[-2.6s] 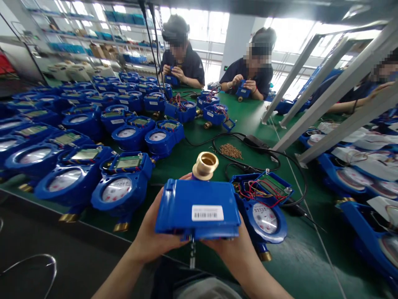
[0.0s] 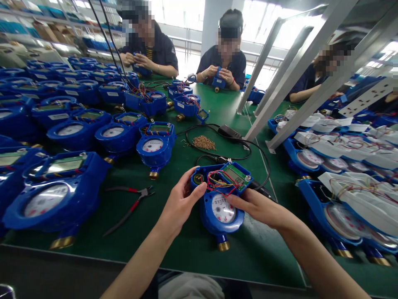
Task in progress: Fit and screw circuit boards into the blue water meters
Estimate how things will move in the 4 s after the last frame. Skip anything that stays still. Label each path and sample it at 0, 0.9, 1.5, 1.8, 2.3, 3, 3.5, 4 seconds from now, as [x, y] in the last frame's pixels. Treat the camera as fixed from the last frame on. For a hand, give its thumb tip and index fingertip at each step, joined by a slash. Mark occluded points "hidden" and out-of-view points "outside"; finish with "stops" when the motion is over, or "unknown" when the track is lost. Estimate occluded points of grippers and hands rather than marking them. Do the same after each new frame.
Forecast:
blue water meter with loose wires: [220, 203] [219, 205] [219, 203] [217, 200] [213, 201] [207, 198] stops
green circuit board in blue holder: [235, 176] [233, 176] [233, 180] [225, 170] [229, 173] [223, 172] [221, 171] [216, 166]
left hand: [206, 181]/[199, 167] [204, 186]/[198, 168] [201, 195]/[200, 168] [197, 188]/[195, 167] [209, 180]/[204, 160] [227, 227]/[200, 199] [218, 223]/[201, 201] [223, 227]/[199, 203]
right hand: [224, 196]/[217, 193] [225, 200]/[226, 206] [227, 201]/[221, 198] [227, 193]/[223, 197] [228, 187]/[225, 182] [220, 189]/[223, 186] [219, 189]/[222, 187] [241, 215]/[229, 198]

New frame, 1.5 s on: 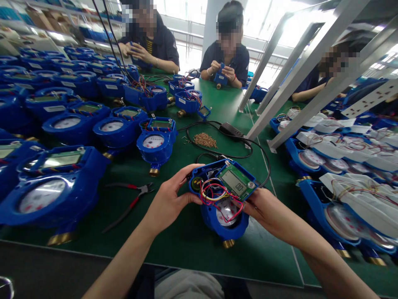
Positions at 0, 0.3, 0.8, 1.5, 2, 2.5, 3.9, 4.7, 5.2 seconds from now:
blue water meter with loose wires: [223, 203] [220, 200] [216, 201] [210, 197] [208, 198] [211, 196] [213, 196] [219, 200] [215, 197]
green circuit board in blue holder: [236, 180] [228, 170] [231, 173] [223, 172] [221, 171] [216, 165] [220, 165] [223, 169] [222, 165]
left hand: [203, 194]/[202, 167] [199, 188]/[197, 166] [212, 180]/[207, 159] [228, 227]/[202, 198] [220, 223]/[202, 201] [224, 227]/[201, 202] [217, 226]/[202, 196] [215, 223]/[208, 200] [208, 217]/[205, 198]
right hand: [229, 201]/[223, 198] [230, 193]/[224, 197] [230, 187]/[227, 182] [222, 188]/[225, 185] [222, 189]/[224, 187] [244, 216]/[231, 198] [207, 220]/[232, 206] [207, 219]/[241, 203] [245, 187]/[254, 177]

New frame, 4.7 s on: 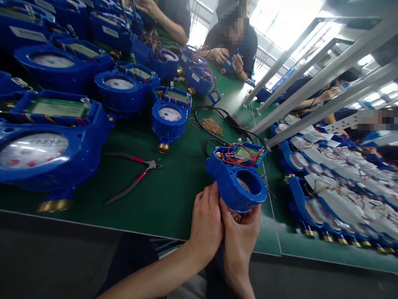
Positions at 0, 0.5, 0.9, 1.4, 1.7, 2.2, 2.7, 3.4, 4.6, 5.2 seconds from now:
blue water meter with loose wires: [238, 183] [239, 180] [239, 182] [242, 184] [242, 186] [242, 187] [242, 187] [242, 186] [230, 186] [230, 203]
green circuit board in blue holder: [246, 154] [248, 151] [234, 147] [239, 147] [239, 146] [242, 147] [241, 148] [238, 149] [237, 151] [236, 171]
left hand: [224, 203]/[221, 182] [229, 196]/[220, 180] [226, 168]/[202, 155] [238, 161]/[220, 150] [238, 163]/[223, 151] [230, 166]/[219, 151] [228, 165]/[219, 152] [238, 182]/[219, 148] [229, 176]/[220, 151] [234, 209]/[213, 170]
right hand: [222, 199]/[249, 188] [268, 173]/[272, 166] [245, 160]/[245, 138] [245, 155]/[246, 162] [243, 161]/[245, 161] [248, 161]/[246, 167] [245, 157]/[243, 163] [238, 164]/[240, 167] [254, 170]/[239, 150] [252, 190]/[238, 166]

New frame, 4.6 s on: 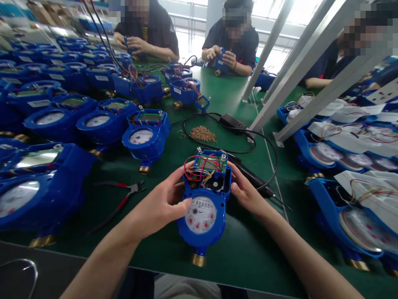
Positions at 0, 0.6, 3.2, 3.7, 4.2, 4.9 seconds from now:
blue water meter with loose wires: [203, 208] [198, 232] [189, 224] [177, 222] [191, 232] [230, 248]
green circuit board in blue holder: [211, 162] [209, 188] [190, 168] [190, 164] [201, 177] [246, 207]
left hand: [197, 196]/[195, 165] [207, 239]/[180, 191] unknown
right hand: [230, 184]/[220, 159] [225, 213]/[219, 178] [207, 242]/[207, 226] [198, 215]/[197, 208] [206, 213]/[221, 226] [272, 247]/[265, 251]

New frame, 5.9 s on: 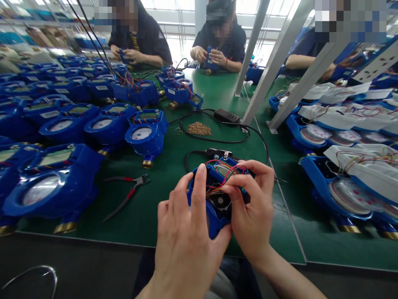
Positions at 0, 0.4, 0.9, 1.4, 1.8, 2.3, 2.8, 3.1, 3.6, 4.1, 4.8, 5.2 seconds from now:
blue water meter with loose wires: [213, 212] [205, 208] [212, 204] [216, 206] [213, 207] [210, 203] [208, 193] [201, 184] [201, 185] [200, 191] [200, 199] [200, 199]
green circuit board in blue holder: [226, 171] [205, 157] [211, 156] [213, 154] [208, 152] [205, 155] [204, 156] [201, 150] [202, 152] [200, 144] [213, 137] [223, 144]
left hand: [216, 211]/[201, 166] [195, 208]/[176, 182] [192, 190]/[176, 162] [193, 185]/[188, 165] [193, 185]/[183, 166] [194, 187]/[184, 167] [192, 183]/[187, 165] [184, 170]/[189, 161] [184, 173]/[189, 162] [179, 170]/[183, 157] [202, 137]/[208, 131] [194, 137]/[197, 145]
right hand: [228, 179]/[224, 186] [211, 159]/[212, 169] [221, 159]/[221, 161] [226, 174]/[223, 166] [217, 171]/[217, 158] [212, 172]/[203, 173] [212, 170]/[203, 179] [206, 167]/[202, 168] [211, 166]/[211, 162] [203, 159]/[207, 135] [217, 161]/[208, 114] [212, 147]/[220, 138]

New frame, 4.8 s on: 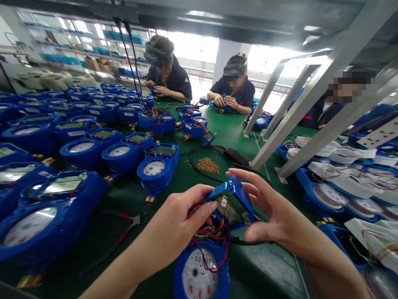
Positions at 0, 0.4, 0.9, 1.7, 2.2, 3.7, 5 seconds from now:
green circuit board in blue holder: [231, 202] [240, 211] [252, 223] [250, 220] [249, 222] [243, 230] [239, 228]
left hand: [219, 200]/[224, 189] [214, 204]/[212, 206] [223, 211]/[216, 230] [228, 215]/[223, 221] [229, 212]/[222, 221] [220, 215]/[217, 224] [215, 217]/[209, 228]
right hand: [235, 241]/[228, 175] [229, 216]/[235, 200] [236, 220]/[255, 225] [234, 218]/[255, 220] [236, 218]/[255, 224] [229, 227]/[245, 213] [226, 227]/[242, 212]

